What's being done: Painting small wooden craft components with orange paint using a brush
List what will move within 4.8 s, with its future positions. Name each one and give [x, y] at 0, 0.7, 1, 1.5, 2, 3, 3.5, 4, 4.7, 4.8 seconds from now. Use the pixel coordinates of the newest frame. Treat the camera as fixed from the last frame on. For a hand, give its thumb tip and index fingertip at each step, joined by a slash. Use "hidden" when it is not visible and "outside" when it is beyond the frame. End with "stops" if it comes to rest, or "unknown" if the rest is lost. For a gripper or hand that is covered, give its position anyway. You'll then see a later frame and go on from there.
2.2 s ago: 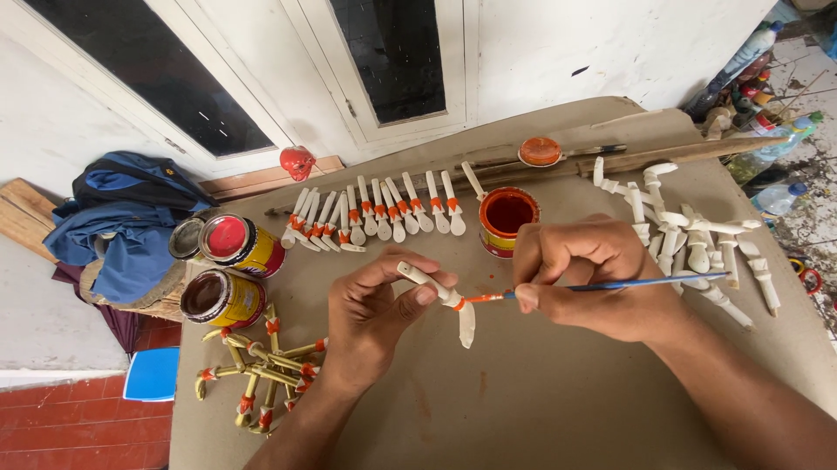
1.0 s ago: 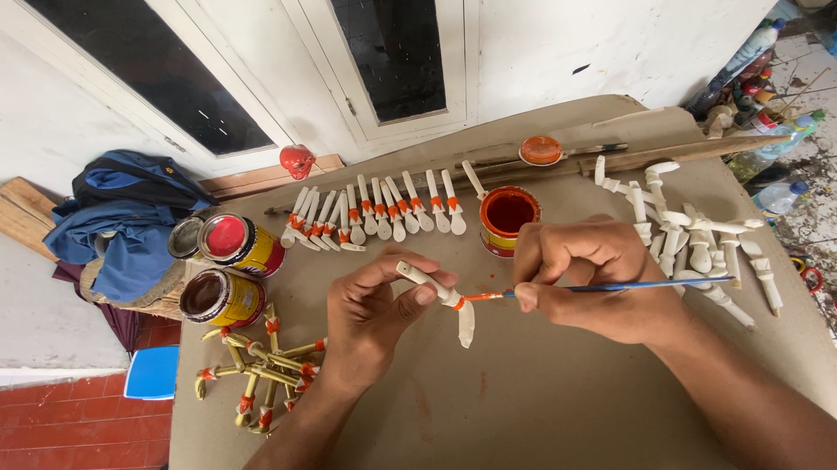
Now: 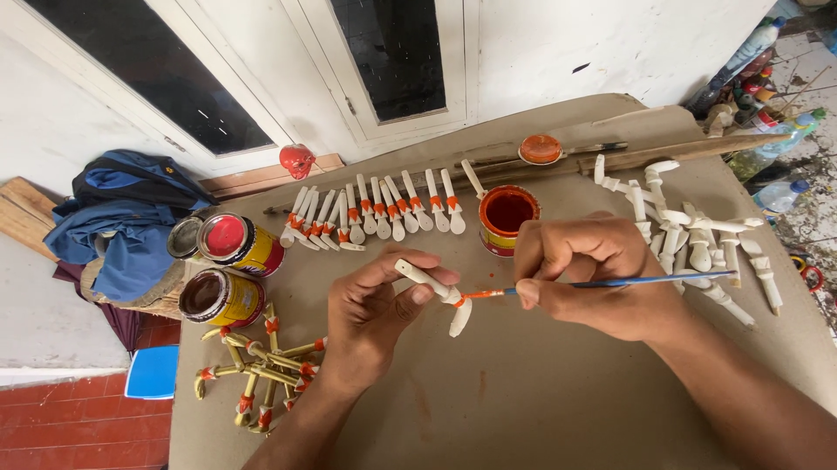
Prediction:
right hand: [518, 290]/[542, 301] [514, 297]/[557, 304] [512, 297]/[560, 301] [517, 285]/[571, 291] [511, 293]/[560, 301] [506, 297]/[555, 305] [513, 293]/[560, 299] [511, 285]/[567, 288] [517, 285]/[567, 291] [512, 302]/[556, 306]

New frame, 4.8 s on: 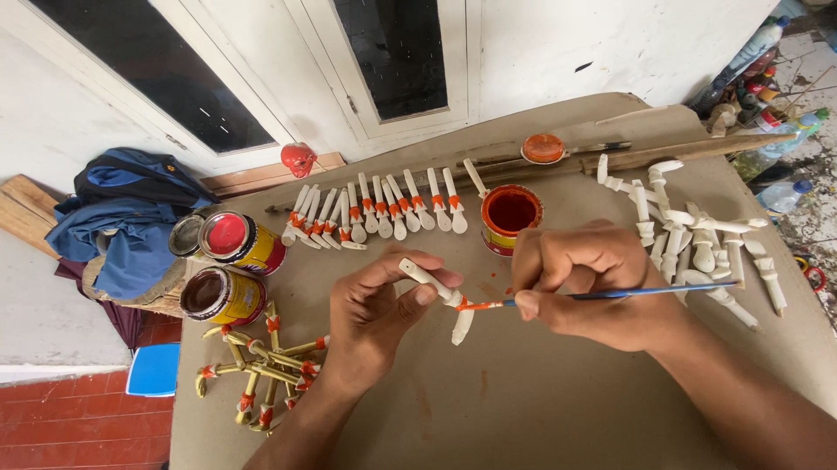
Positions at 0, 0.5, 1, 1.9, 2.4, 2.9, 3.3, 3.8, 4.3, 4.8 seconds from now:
right hand: [516, 302]/[560, 306] [519, 285]/[565, 290] [523, 296]/[570, 300] [528, 289]/[575, 293] [526, 283]/[568, 292] [520, 290]/[567, 295] [521, 285]/[568, 292] stops

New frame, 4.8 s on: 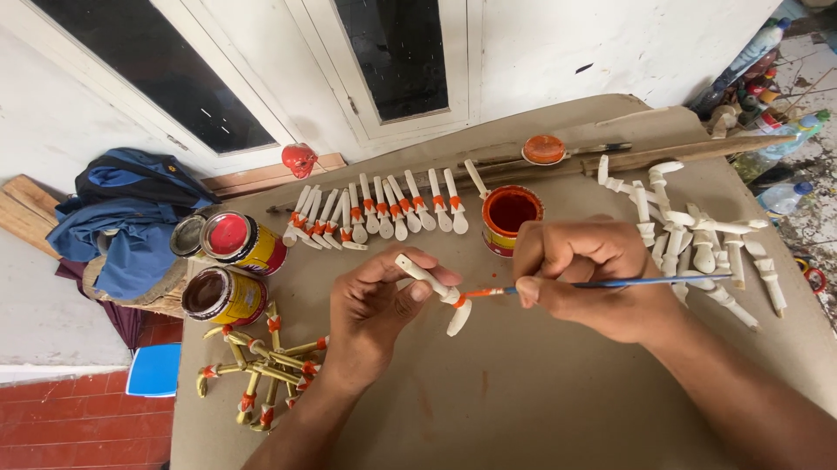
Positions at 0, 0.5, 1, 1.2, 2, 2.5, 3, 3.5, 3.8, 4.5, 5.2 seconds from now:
small carved wooden puppet arm: [439, 287] [440, 286] [440, 283] [442, 284] [438, 284] [439, 285] [438, 286] [435, 284] [428, 286] [423, 288] [419, 278]
thin blue paintbrush: [599, 283] [597, 293] [598, 287] [592, 295] [592, 284] [590, 287] [592, 285] [598, 273] [592, 274] [561, 302] [579, 189]
left hand: [430, 286]/[436, 269] [430, 283]/[434, 268] [433, 280]/[433, 271] [432, 280]/[432, 279] [429, 279]/[431, 266] [429, 281]/[435, 263] [426, 281]/[431, 261] [426, 278]/[427, 265] [428, 275]/[410, 271] [433, 275]/[403, 278] [424, 266]/[405, 261]
right hand: [519, 283]/[569, 290] [513, 293]/[564, 297] [513, 282]/[569, 286] [505, 294]/[558, 298] [513, 286]/[565, 290] [508, 290]/[556, 291] [514, 286]/[560, 292] [523, 270]/[570, 276] [518, 280]/[551, 277] [486, 314]/[519, 311] [539, 207]/[542, 200]

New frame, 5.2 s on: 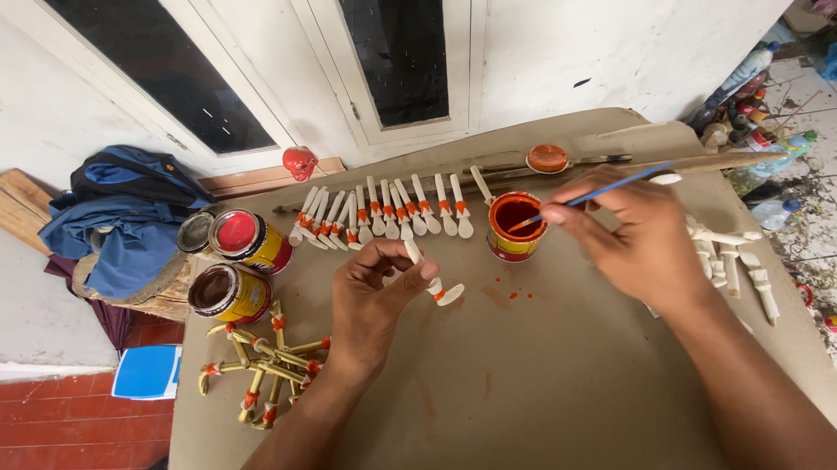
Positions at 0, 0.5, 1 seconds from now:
thin blue paintbrush: [588, 196] [557, 197] [597, 173]
right hand: [549, 212]/[552, 206] [525, 208]/[525, 208] [556, 186]/[563, 186]

